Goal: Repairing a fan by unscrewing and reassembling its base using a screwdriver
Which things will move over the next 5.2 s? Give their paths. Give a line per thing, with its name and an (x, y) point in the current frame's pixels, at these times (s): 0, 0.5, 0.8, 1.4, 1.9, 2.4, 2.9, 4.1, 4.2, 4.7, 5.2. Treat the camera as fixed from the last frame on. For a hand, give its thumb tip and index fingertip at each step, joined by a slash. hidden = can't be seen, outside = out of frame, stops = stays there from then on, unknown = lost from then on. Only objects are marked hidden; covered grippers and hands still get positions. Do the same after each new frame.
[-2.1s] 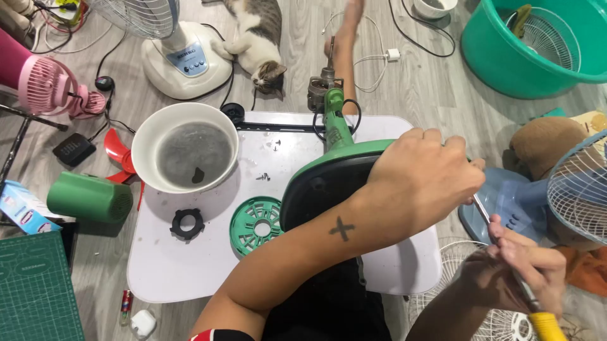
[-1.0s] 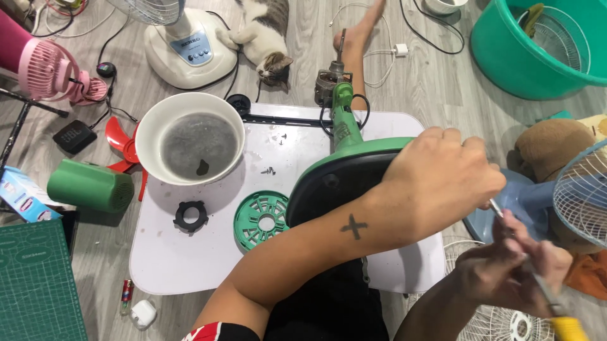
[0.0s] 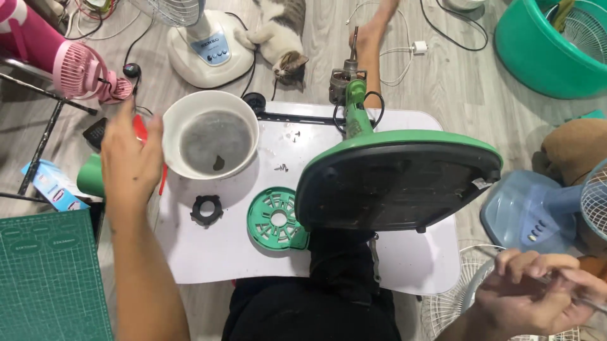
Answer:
screwdriver with red and yellow handle: (580, 297) (563, 262) outside (545, 12) (592, 76) (590, 136) (521, 167) (491, 191) (503, 191) outside (595, 321)
white bowl of gray water: (210, 135) (213, 136) (202, 92) (436, 3) (525, 64) (537, 123) (493, 153) (484, 172) (505, 173) stops
green fan body with black-bottomed base: (389, 175) (389, 175) (389, 175) (389, 175) (389, 175) (389, 175) (403, 181) (400, 180) (399, 179) (432, 198) (351, 152)
left hand: (157, 119)/(130, 101) (169, 136)/(178, 144) (151, 91)/(158, 106) outside (484, 20)/(457, 44) (535, 77)/(487, 104) (443, 171)/(476, 136) (429, 168)/(479, 135) (433, 164)/(472, 136) (488, 175)/(539, 152) (510, 183)/(544, 163)
right hand: (568, 275)/(580, 275) (513, 247)/(508, 242) (596, 189)/(598, 172) outside (564, 95)/(541, 95) (570, 146)/(555, 151) (507, 173)/(497, 175) (485, 197)/(478, 198) (496, 200)/(490, 204) outside (568, 286)/(583, 293)

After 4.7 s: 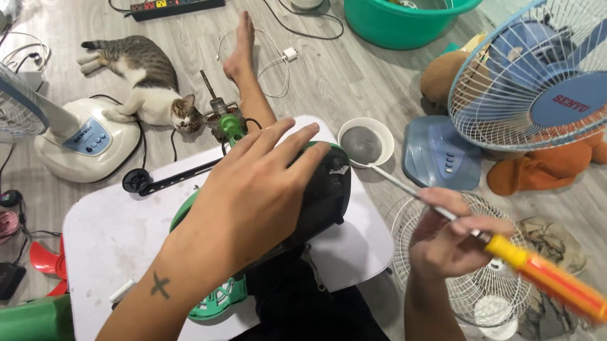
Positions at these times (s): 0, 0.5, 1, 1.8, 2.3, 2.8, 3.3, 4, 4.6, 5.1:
screwdriver with red and yellow handle: (486, 239) (444, 250) (439, 256) (439, 260) (438, 266) (428, 264) (437, 261) (431, 259) (450, 225) (445, 230)
green fan body with black-bottomed base: (308, 199) (217, 195) (220, 196) (224, 198) (226, 200) (232, 198) (232, 196) (241, 195) (249, 195) (251, 198)
left hand: (298, 177)/(320, 140) (324, 172)/(338, 143) (329, 171)/(337, 159) (330, 168)/(333, 164) (332, 168)/(333, 166) (329, 168)/(328, 170) (332, 168)/(329, 170) (343, 169)/(336, 174) (345, 161)/(337, 163) (343, 156)/(340, 163)
right hand: (459, 216)/(470, 222) (417, 230)/(429, 230) (412, 232)/(428, 234) (412, 238)/(428, 238) (401, 237)/(428, 242) (387, 219)/(393, 224) (401, 233)/(388, 223) (445, 299)/(461, 323) (495, 263)/(483, 213) (489, 268)/(455, 244)

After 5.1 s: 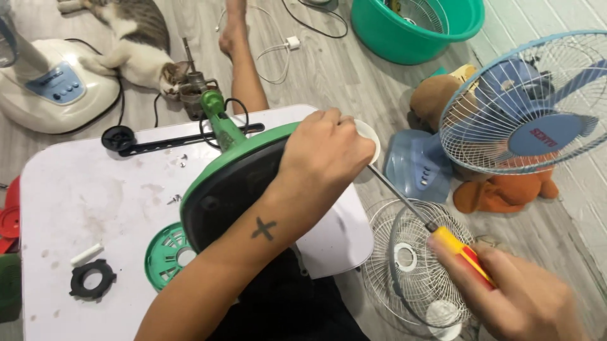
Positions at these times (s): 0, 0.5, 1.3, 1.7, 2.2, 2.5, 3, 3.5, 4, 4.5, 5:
screwdriver with red and yellow handle: (432, 228) (445, 217) (441, 224) (419, 204) (439, 215) (432, 232) (440, 227) (443, 229) (401, 183) (396, 176) (428, 218)
left hand: (356, 144)/(351, 150) (355, 142)/(352, 145) (366, 136)/(359, 148) (352, 141)/(351, 151) (359, 141)/(358, 149) (365, 140)/(361, 145) (361, 138)/(359, 146) (361, 135)/(359, 143) (351, 131)/(351, 135) (351, 128)/(350, 133) (342, 127)/(342, 132)
right hand: (465, 267)/(441, 242) (480, 244)/(449, 204) (450, 247)/(427, 223) (436, 256)/(430, 198) (452, 237)/(430, 197) (445, 251)/(409, 208) (449, 241)/(413, 199) (444, 254)/(415, 191) (465, 240)/(406, 182) (446, 228)/(407, 179) (429, 225)/(389, 207)

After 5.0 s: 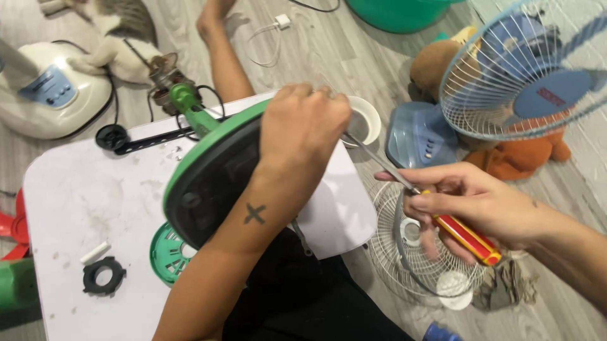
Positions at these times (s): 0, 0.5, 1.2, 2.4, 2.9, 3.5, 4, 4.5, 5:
screwdriver with red and yellow handle: (417, 193) (414, 185) (411, 182) (414, 179) (421, 175) (419, 166) (413, 165) (414, 170) (415, 170)
green fan body with black-bottomed base: (228, 159) (230, 150) (222, 151) (219, 153) (221, 157) (222, 150) (215, 150) stops
left hand: (324, 106)/(326, 111) (318, 100)/(322, 109) (316, 106)/(313, 114) (311, 109)/(310, 114) (323, 122)/(316, 118) (319, 105)/(317, 111) (311, 100)/(310, 111) stops
right hand: (419, 200)/(378, 185) (448, 222)/(383, 155) (535, 227)/(542, 235) (475, 236)/(518, 228) (490, 245)/(535, 224) (483, 209)/(527, 200) (473, 211)/(481, 199) (472, 224)/(498, 201) (468, 210)/(504, 201)

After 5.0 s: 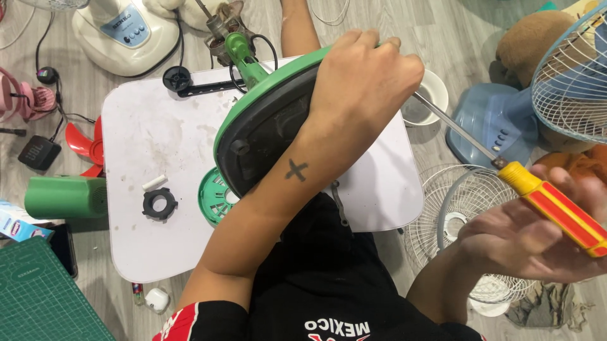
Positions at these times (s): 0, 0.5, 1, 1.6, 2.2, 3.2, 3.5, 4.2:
screwdriver with red and yellow handle: (500, 164) (504, 167) (512, 163) (507, 169) (511, 167) (519, 161) (520, 160) (519, 171)
green fan body with black-bottomed base: (275, 109) (284, 109) (288, 111) (283, 114) (283, 115) (281, 117) (282, 116) (290, 117)
left hand: (393, 63)/(391, 77) (405, 69)/(399, 78) (396, 71)/(396, 85) (399, 77)/(393, 84) (400, 76)/(394, 85) (397, 74)/(391, 89) (395, 83)/(390, 89) (399, 79)/(394, 91)
right hand: (563, 224)/outside (550, 223)/outside (570, 223)/(600, 216) (585, 244)/outside (582, 225)/outside (591, 219)/outside (599, 220)/outside (583, 231)/outside

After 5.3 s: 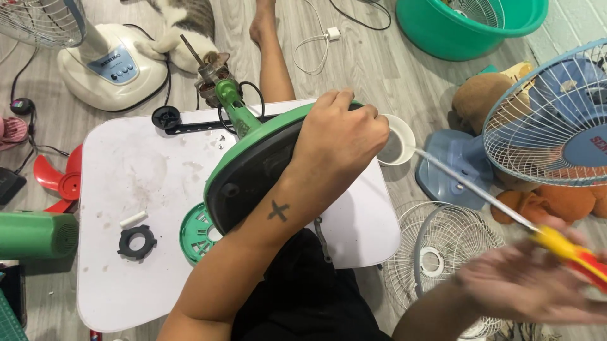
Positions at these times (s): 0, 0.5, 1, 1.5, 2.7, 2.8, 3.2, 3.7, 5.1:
screwdriver with red and yellow handle: (533, 229) (401, 209) (371, 215) (376, 216) (374, 221) (376, 221) (385, 213) (383, 283) (344, 289)
green fan body with black-bottomed base: (266, 153) (266, 152) (270, 149) (274, 156) (305, 153) (305, 153) (305, 153) (305, 153) (298, 152)
small black rubber foot: hidden hidden hidden hidden (107, 124) (120, 133) (124, 134) stops
left hand: (371, 124)/(366, 128) (370, 119)/(370, 135) (380, 121)/(377, 120) (384, 120)/(379, 127) (126, 131)/(121, 114) (134, 140)/(129, 128) (110, 145)/(106, 125) (236, 213)/(236, 142) (254, 189)/(250, 135)
right hand: (511, 252)/(595, 237) (422, 194)/(426, 171) (392, 201)/(402, 175) (399, 200)/(406, 177) (396, 205)/(407, 177) (397, 205)/(406, 177) (414, 198)/(409, 184) (422, 319)/(415, 310) (355, 326)/(398, 311)

